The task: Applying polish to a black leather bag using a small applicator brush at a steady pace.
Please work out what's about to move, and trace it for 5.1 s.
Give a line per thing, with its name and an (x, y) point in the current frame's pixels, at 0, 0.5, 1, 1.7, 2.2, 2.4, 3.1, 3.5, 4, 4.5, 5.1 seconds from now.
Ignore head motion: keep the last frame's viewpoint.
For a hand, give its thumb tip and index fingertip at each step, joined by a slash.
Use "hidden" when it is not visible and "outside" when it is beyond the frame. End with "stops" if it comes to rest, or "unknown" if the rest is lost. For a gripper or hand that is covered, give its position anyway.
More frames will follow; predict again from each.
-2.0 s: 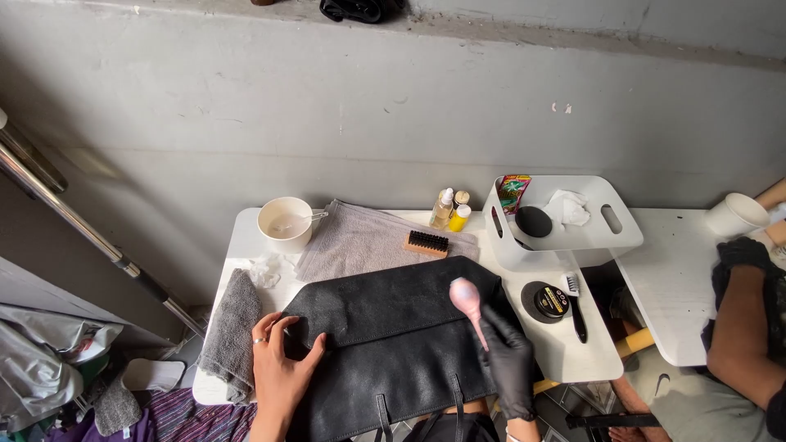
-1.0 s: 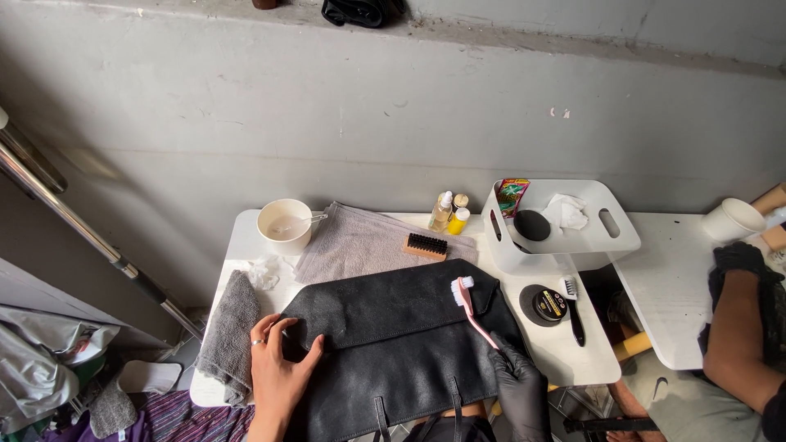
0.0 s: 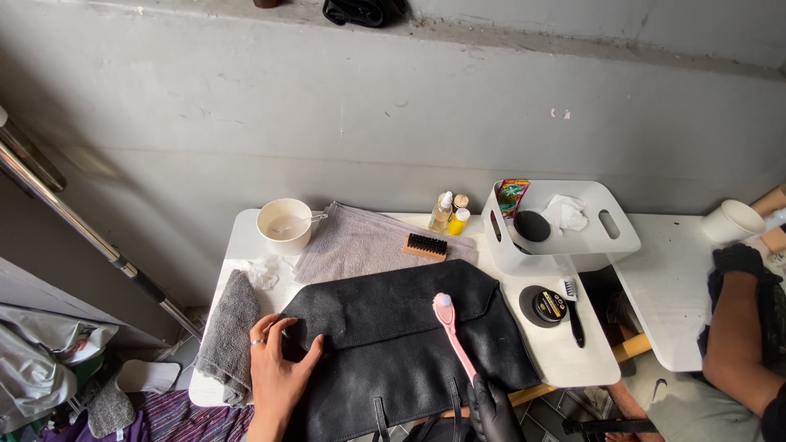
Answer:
pink applicator brush: (458, 349) (476, 340) (473, 346) (435, 351) (413, 338) (367, 351) (354, 345) (324, 332) (335, 324) (348, 323) (350, 314)
left hand: (321, 341)/(296, 322) (319, 341)/(295, 322) (317, 340)/(293, 322) (318, 341)/(294, 323) (376, 371)/(371, 381) (383, 385)/(385, 385) (331, 367)/(328, 393) (321, 358)/(303, 384) (330, 350)/(315, 370) (341, 346)/(327, 369) (343, 337)/(332, 361)
right hand: (476, 376)/(475, 401) (489, 374)/(476, 385) (486, 376)/(486, 403) (455, 379)/(453, 402) (412, 371)/(400, 378) (378, 386)/(374, 386) (436, 324)/(445, 296) stops

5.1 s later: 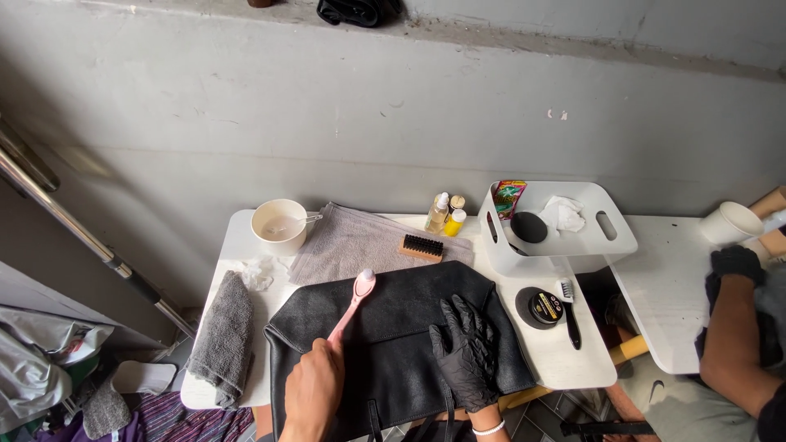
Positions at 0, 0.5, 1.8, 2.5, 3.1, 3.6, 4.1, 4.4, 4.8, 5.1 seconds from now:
pink applicator brush: (346, 317) (338, 313) (350, 324) (331, 334) (306, 327) (306, 330) (323, 331) (323, 330) (337, 331) (336, 329)
left hand: (339, 340)/(328, 364) (337, 337)/(324, 360) (343, 344)/(334, 373) (322, 356)/(314, 390) (303, 352)/(292, 382) (303, 355)/(293, 385) (316, 352)/(309, 383) (317, 352)/(314, 382) (328, 357)/(320, 383) (328, 352)/(321, 380)

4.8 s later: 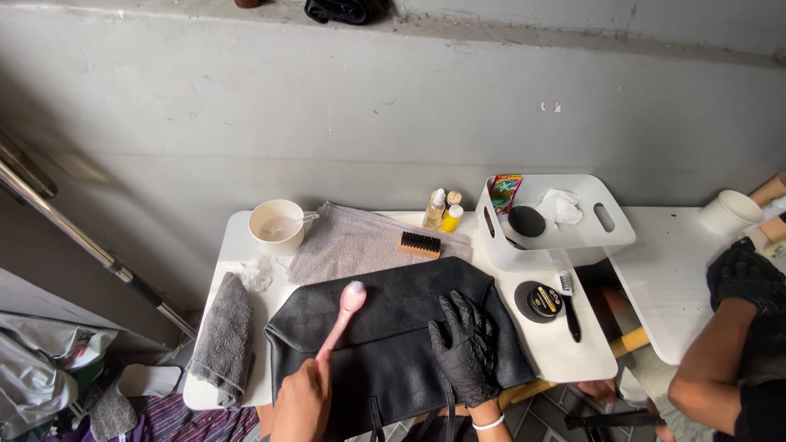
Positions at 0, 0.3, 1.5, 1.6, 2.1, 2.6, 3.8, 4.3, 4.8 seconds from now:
pink applicator brush: (336, 330) (335, 328) (352, 323) (371, 336) (376, 331) (379, 325) (329, 345) (300, 352) (288, 353)
left hand: (328, 356)/(321, 382) (328, 351)/(321, 379) (344, 343)/(334, 377) (359, 354)/(350, 386) (367, 353)/(357, 383) (370, 350)/(364, 374) (321, 376)/(306, 397) (294, 381)/(285, 414) (281, 384)/(273, 417)

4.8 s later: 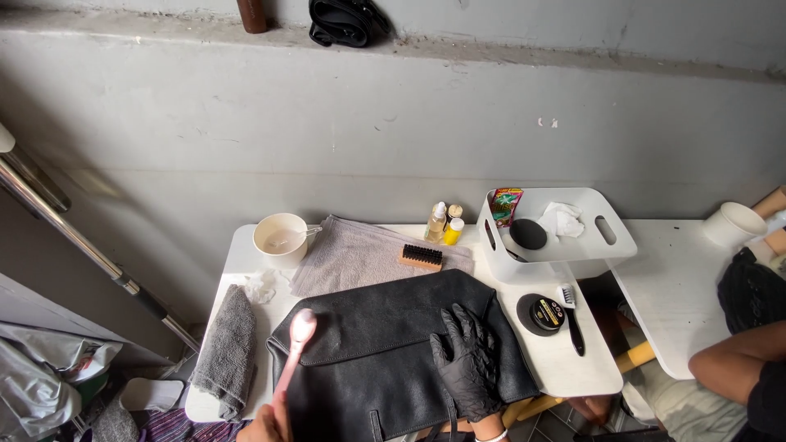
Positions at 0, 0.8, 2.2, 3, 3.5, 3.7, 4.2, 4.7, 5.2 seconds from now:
pink applicator brush: (290, 365) (293, 344) (311, 332) (345, 357) (304, 358) (297, 358) (317, 365) (361, 369) (273, 359)
left hand: (282, 396)/(273, 430) (287, 367)/(283, 397) (306, 353)/(299, 383) (334, 379)/(322, 415) (297, 385)/(285, 408) (291, 380)/(287, 409) (303, 388)/(292, 421) (350, 390)/(337, 427) (271, 384)/(260, 419)

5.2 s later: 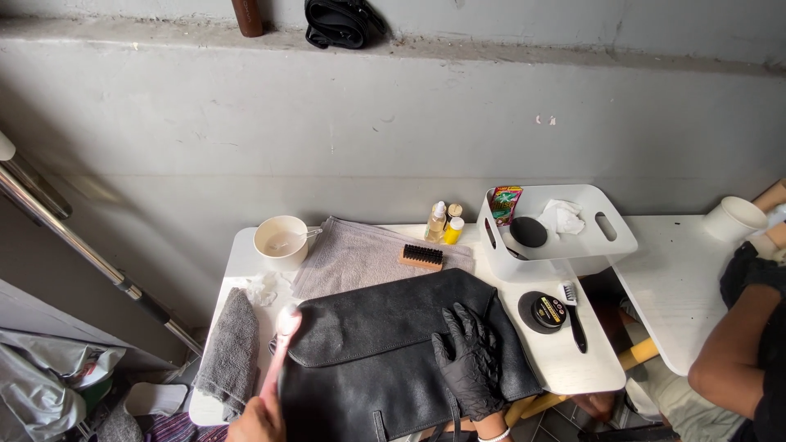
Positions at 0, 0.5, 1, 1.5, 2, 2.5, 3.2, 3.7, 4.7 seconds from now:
pink applicator brush: (276, 361) (324, 359) (339, 349) (310, 338) (380, 350) (360, 349) (344, 344) (344, 346) (370, 345)
left hand: (275, 387)/(264, 422) (313, 383)/(303, 411) (335, 371)/(328, 397) (306, 360)/(298, 387) (370, 369)/(363, 393) (360, 377)/(346, 398) (347, 371)/(331, 391) (340, 369)/(324, 393) (366, 374)/(356, 391)

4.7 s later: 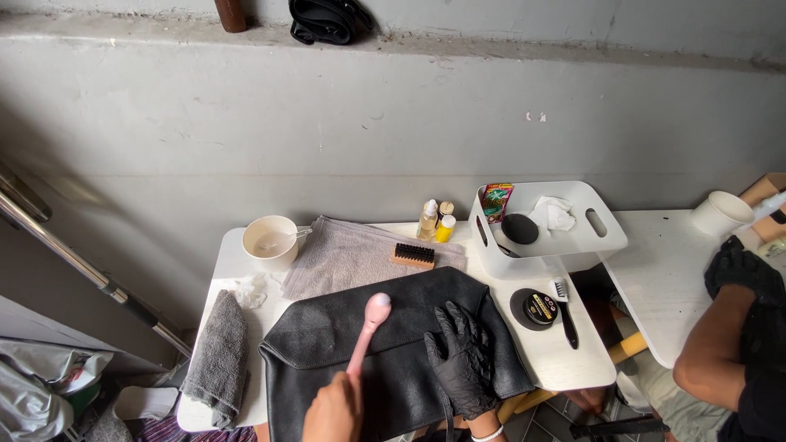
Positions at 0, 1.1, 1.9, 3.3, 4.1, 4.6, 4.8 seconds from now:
pink applicator brush: (361, 346) (346, 351) (335, 343) (328, 344) (334, 344) (339, 344) (351, 349)
left hand: (358, 376)/(348, 393) (338, 373)/(326, 395) (330, 366)/(317, 396) (324, 370)/(307, 395) (337, 374)/(322, 396) (340, 374)/(325, 397) (350, 375)/(342, 401)

